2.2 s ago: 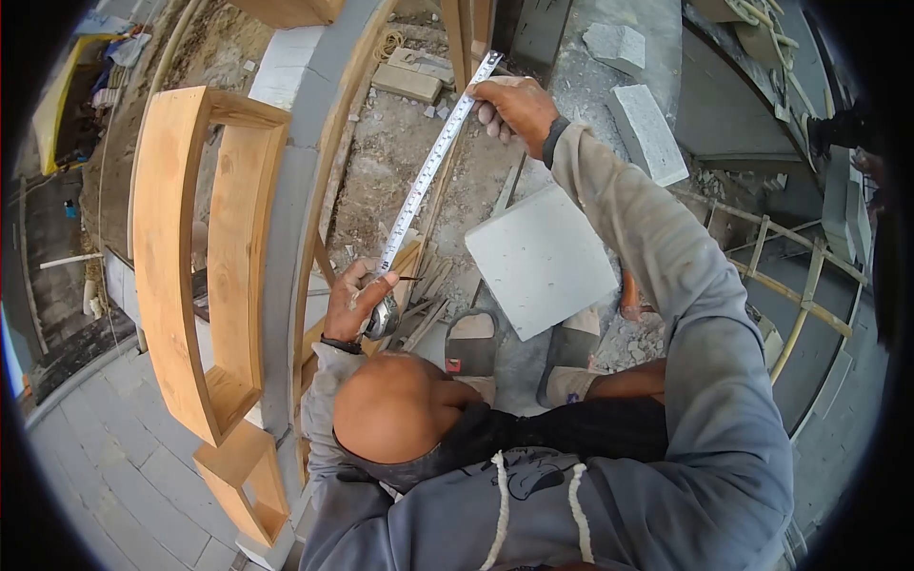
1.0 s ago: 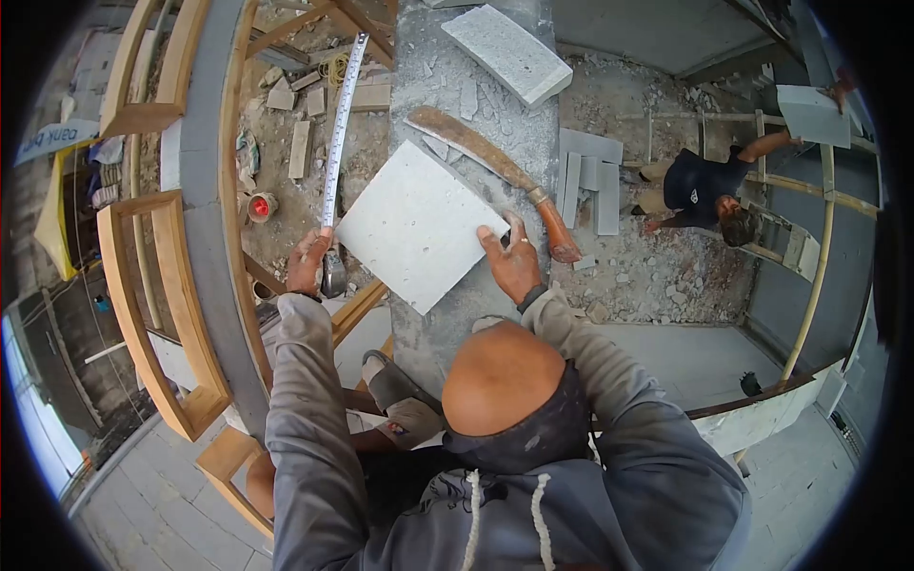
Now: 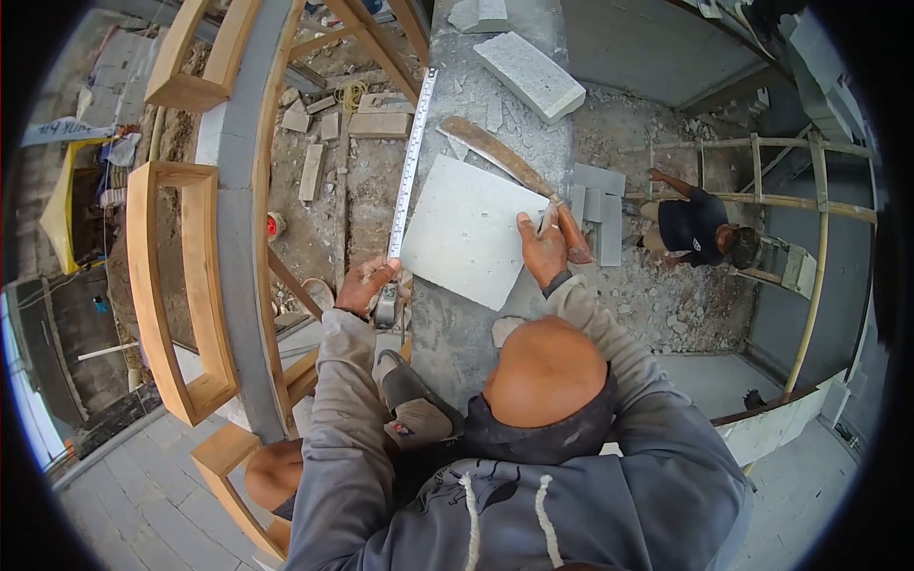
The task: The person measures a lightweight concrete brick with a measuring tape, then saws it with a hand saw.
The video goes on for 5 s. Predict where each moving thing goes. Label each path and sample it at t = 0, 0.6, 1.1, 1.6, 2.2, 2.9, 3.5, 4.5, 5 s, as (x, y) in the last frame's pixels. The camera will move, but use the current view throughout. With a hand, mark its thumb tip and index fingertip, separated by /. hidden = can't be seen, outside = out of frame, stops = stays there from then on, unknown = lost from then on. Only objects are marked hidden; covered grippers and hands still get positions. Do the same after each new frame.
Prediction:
measuring tape: (404, 193) (433, 250) (443, 300) (433, 285) (407, 253) stops
square white concrete brick: (473, 231) (456, 265) stops
left hand: (398, 267)/(404, 269) (401, 319)/(405, 325) (444, 405)/(447, 390) (393, 367)/(383, 362) (379, 295)/(377, 290) (392, 287)/(390, 287) stops
right hand: (521, 216)/(551, 203) (504, 162)/(504, 130) (477, 181)/(466, 170) (496, 198)/(493, 185) (449, 208)/(445, 201) (454, 217)/(443, 207) (450, 220)/(427, 210) stops

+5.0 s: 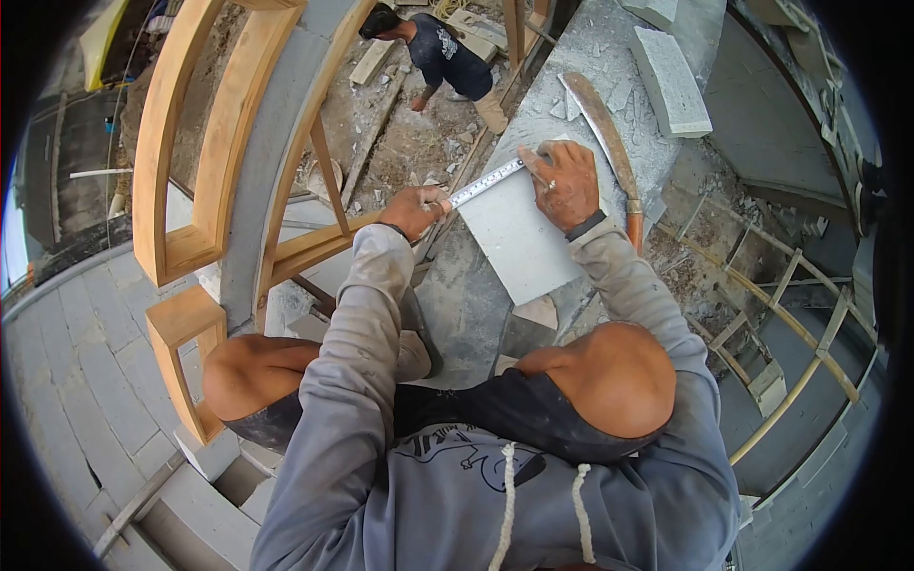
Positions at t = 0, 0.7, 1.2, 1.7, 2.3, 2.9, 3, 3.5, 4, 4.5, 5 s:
measuring tape: (481, 184) (482, 184) (482, 185) (505, 223) (546, 323) (556, 228) (541, 192) (609, 208) (624, 315) (533, 478) (463, 449)
left hand: (446, 208)/(441, 213) (444, 209)/(442, 206) (447, 209)/(446, 208) (467, 244)/(465, 245) (512, 333)/(509, 338) (545, 258)/(534, 236) (548, 226)/(537, 211) (601, 224)/(590, 199) (533, 170)/(506, 144) (567, 209)/(546, 203) (537, 244)/(520, 257)
right hand: (539, 174)/(522, 151) (538, 169)/(526, 147) (536, 174)/(534, 166) (560, 214)/(561, 210) (596, 322)/(599, 301) (633, 203)/(634, 174) (620, 215)/(624, 181) (606, 253)/(600, 221) (625, 317)/(616, 303) (537, 465)/(533, 470) (465, 443)/(460, 451)

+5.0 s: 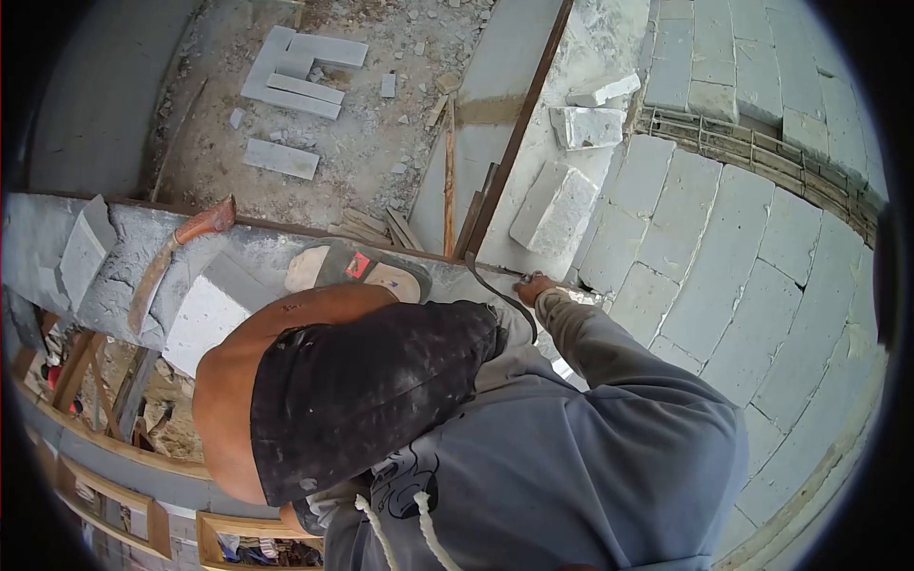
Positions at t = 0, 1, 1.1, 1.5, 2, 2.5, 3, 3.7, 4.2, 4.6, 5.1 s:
square white concrete brick: (207, 321) (215, 335) (216, 333) (203, 333) (170, 327) stops
rusty machete with wooden handle: (166, 254) (165, 252) (166, 251) (146, 251) (157, 287) (163, 284) (99, 274) (160, 286) (155, 304) (55, 257) (76, 302)
left hand: (242, 340)/(271, 321) (198, 396)/(207, 377) (203, 391)/(212, 374) (221, 372)/(236, 358) (184, 363)/(200, 359) (173, 367)/(186, 362) stops
right hand: (513, 284)/(531, 278) (184, 243)/(168, 213) (191, 244)/(173, 214) (190, 252)/(178, 229) (210, 307)/(205, 292) (208, 304)/(206, 287) (182, 340)/(181, 330) (206, 309)/(206, 297) (194, 331)/(195, 322) (165, 374)/(165, 363) (159, 384)/(158, 370)

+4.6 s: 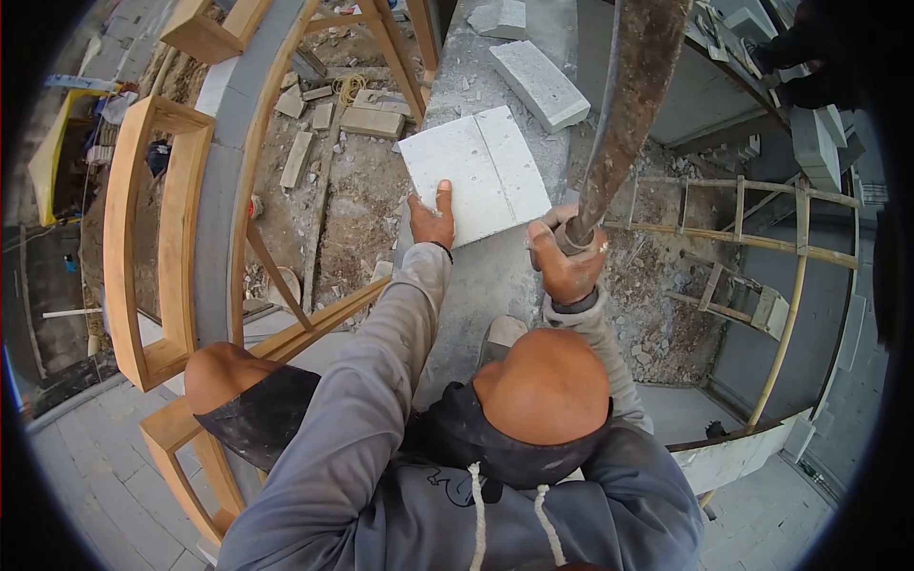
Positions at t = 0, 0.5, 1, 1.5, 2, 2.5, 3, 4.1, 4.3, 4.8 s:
square white concrete brick: (474, 176) (474, 175) (474, 176) (475, 176) (475, 177) (476, 176) (476, 178) (476, 181) (485, 190) (495, 171)
rusty machete with wooden handle: (626, 114) (573, 110) (545, 108) (549, 107) (510, 148) (508, 165) (503, 185) (550, 138) (558, 81) (533, 131)
left hand: (446, 184)/(427, 188) (445, 184)/(424, 188) (447, 183)/(421, 189) (448, 183)/(418, 189) (449, 185)/(421, 193) (449, 184)/(419, 192) (447, 179)/(420, 186) (454, 218)/(435, 222) (450, 196)/(421, 199) (458, 196)/(413, 192)
right hand: (531, 233)/(535, 234) (531, 226)/(540, 228) (523, 233)/(532, 236) (528, 232)/(536, 235) (516, 246)/(522, 246) (517, 256)/(523, 259) (513, 263)/(518, 261) (543, 228)/(545, 216) (558, 201)/(560, 178) (533, 243)/(546, 240)

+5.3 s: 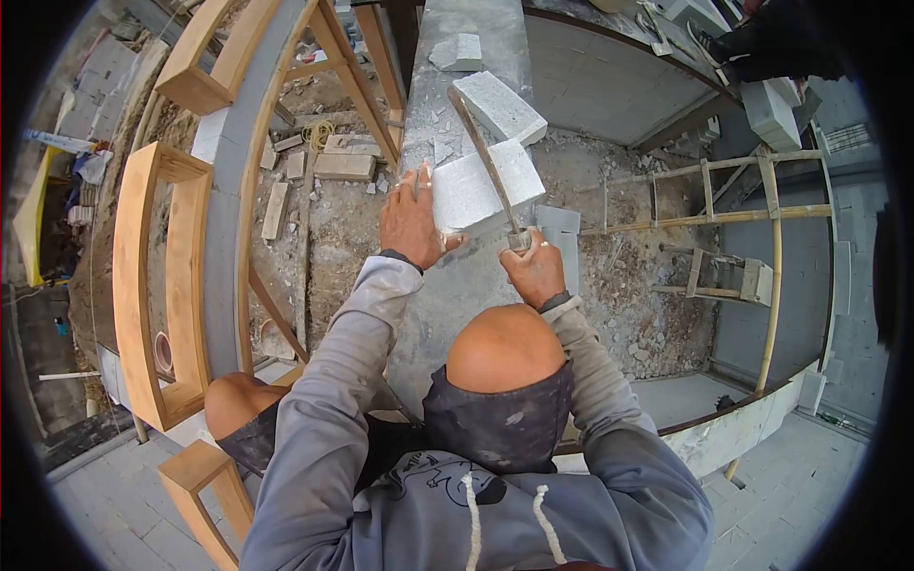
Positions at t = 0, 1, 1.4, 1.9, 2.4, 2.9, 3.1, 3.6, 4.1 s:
rusty machete with wooden handle: (490, 167) (497, 175) (591, 133) (650, 137) (694, 153) (683, 159) (497, 182) stops
right hand: (504, 250)/(517, 243) (514, 254)/(526, 242) (534, 247)/(543, 241) (543, 248)/(548, 239) (560, 246)/(559, 241) (554, 249)/(561, 248) (519, 271)/(526, 270) stops

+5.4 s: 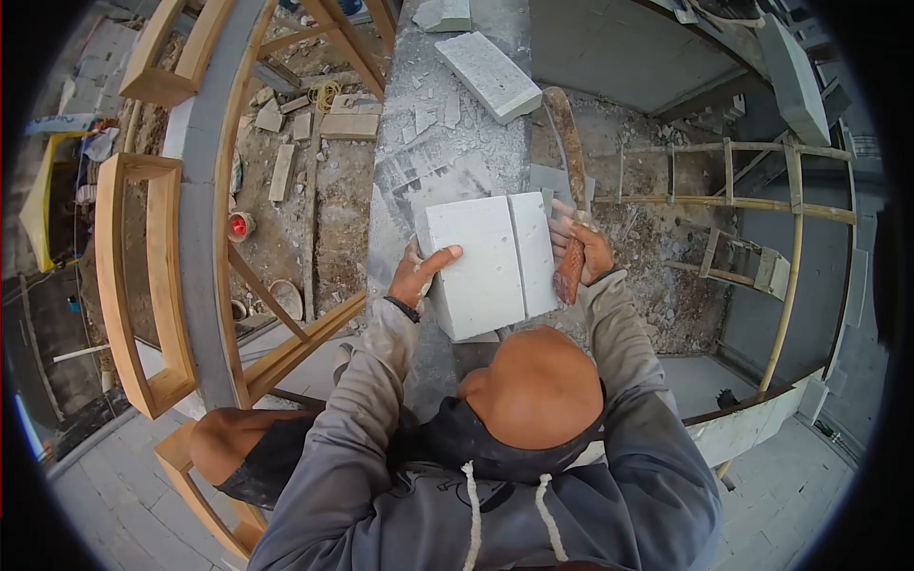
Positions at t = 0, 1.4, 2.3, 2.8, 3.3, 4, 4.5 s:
square white concrete brick: (488, 264) (415, 149) (418, 152) (417, 152) (419, 151) (419, 149) hidden
rusty machete with wooden handle: (574, 178) (438, 123) (554, 71) (684, 87) (692, 94) (443, 136) hidden
left hand: (449, 246)/(433, 233) (405, 206)/(349, 140) stops
right hand: (566, 220)/(553, 206) (468, 218)/(477, 212) (475, 210)/(486, 209) (487, 212)/(503, 215) (492, 212)/(500, 211) (481, 222)/(489, 219) (631, 152)/(644, 141)

